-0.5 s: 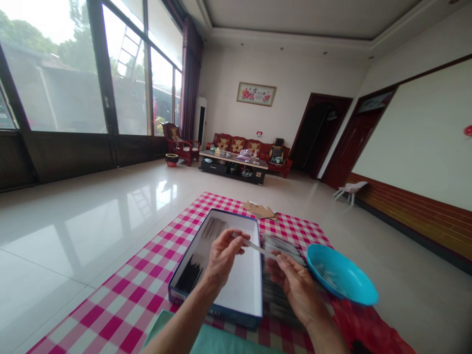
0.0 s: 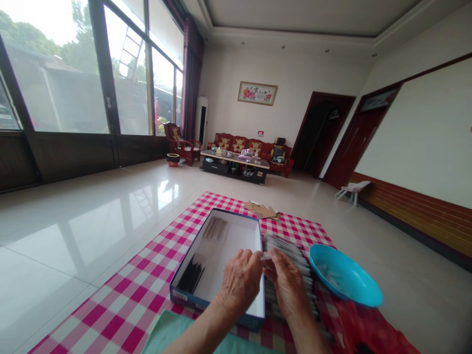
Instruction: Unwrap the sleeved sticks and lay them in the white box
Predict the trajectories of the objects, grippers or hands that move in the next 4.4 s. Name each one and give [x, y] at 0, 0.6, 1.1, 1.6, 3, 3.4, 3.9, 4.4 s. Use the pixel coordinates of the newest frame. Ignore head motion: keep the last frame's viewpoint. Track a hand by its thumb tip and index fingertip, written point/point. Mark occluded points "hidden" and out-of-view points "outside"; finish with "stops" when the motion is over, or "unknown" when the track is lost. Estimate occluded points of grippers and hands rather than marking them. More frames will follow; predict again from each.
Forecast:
translucent pen barrel: [265, 257] [267, 258] [266, 255] [258, 257] [267, 272] [253, 257] hidden hidden
left hand: [260, 262]/[262, 261] [272, 260]/[266, 280] [264, 261]/[264, 273] [261, 258]/[260, 277] [262, 273]/[269, 266] [258, 258]/[261, 269] [226, 222]/[222, 218] [228, 229]/[225, 223]
right hand: [272, 251]/[268, 253] [276, 252]/[268, 252] [274, 249]/[265, 247] [301, 246]/[294, 246] [276, 274]/[274, 272] [267, 280]/[265, 283] unknown

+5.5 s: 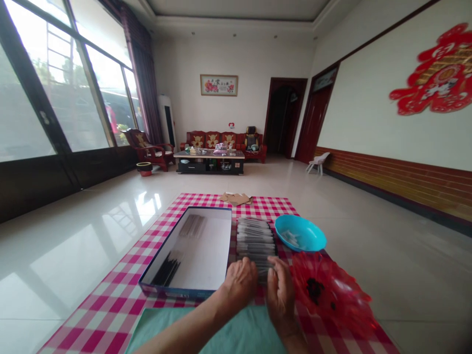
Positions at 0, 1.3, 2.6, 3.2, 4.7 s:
translucent pen barrel: [263, 271] [250, 271] stops
left hand: [250, 275]/[252, 273] [245, 277]/[246, 279] [244, 276]/[243, 281] stops
right hand: [273, 271]/[270, 260] [256, 270]/[250, 270] [254, 274]/[250, 267] [255, 272]/[250, 266] [254, 271]/[249, 276]

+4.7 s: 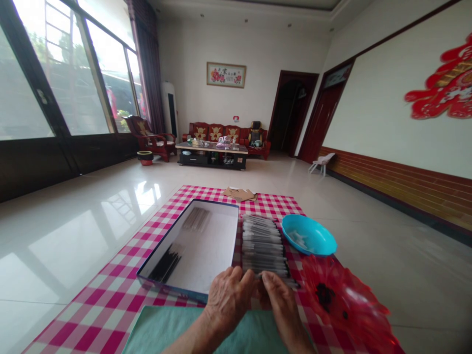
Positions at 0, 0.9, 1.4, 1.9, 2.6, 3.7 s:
translucent pen barrel: [257, 276] [254, 276] [257, 274] [264, 270] [259, 275] [248, 272]
left hand: [252, 280]/[249, 284] [248, 275]/[248, 282] [251, 279]/[252, 277] [249, 278]/[255, 268] [249, 277]/[250, 277] [244, 276]/[240, 283]
right hand: [265, 275]/[258, 279] [312, 276]/[308, 268] [263, 276]/[259, 274] [275, 274]/[273, 262] [270, 271]/[263, 270] [261, 272]/[253, 271]

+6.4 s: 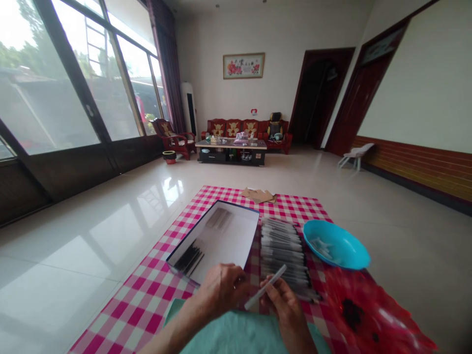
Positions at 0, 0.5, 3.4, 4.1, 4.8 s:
translucent pen barrel: [265, 287] [279, 283] hidden hidden hidden
left hand: [247, 283]/[242, 285] [259, 293]/[257, 298] [227, 222]/[224, 218] [229, 223]/[225, 219] [251, 273]/[258, 275]
right hand: [268, 285]/[267, 278] [271, 285]/[268, 279] [304, 276]/[304, 273] [304, 261]/[300, 264] [290, 293]/[283, 294]

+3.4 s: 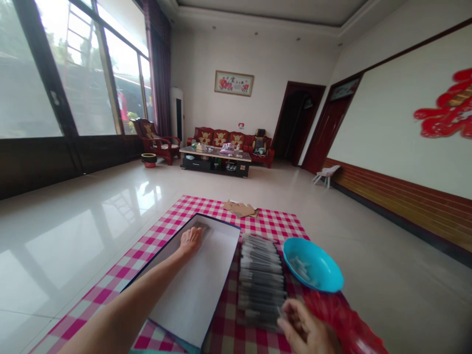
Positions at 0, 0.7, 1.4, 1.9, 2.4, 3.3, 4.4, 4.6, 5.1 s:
translucent pen barrel: hidden hidden [255, 321] [248, 323] [241, 326] [246, 324] stops
left hand: [205, 239]/[202, 234] [207, 240]/[203, 236] [226, 311]/[234, 311] [230, 322]/[236, 321] [244, 331]/[245, 332] [244, 330]/[241, 337] stops
right hand: [285, 309]/[285, 304] [285, 288]/[281, 291] [270, 330]/[262, 332] [261, 331]/[257, 322] [257, 322]/[257, 335] [257, 329]/[253, 318] [254, 327]/[250, 332] [255, 327]/[249, 318] [256, 326]/[249, 330]

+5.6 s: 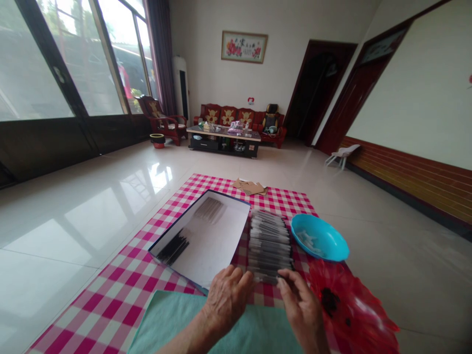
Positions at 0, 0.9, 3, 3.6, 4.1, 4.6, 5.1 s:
translucent pen barrel: [263, 278] [257, 277] hidden [253, 292] [258, 320] [255, 285] [261, 286]
left hand: [253, 283]/[249, 286] [252, 285]/[255, 279] [230, 222]/[230, 229] [193, 244]/[191, 245] [249, 295]/[258, 286] [247, 289]/[246, 292] [255, 293]/[255, 299]
right hand: [284, 282]/[283, 274] [260, 285]/[256, 277] unknown

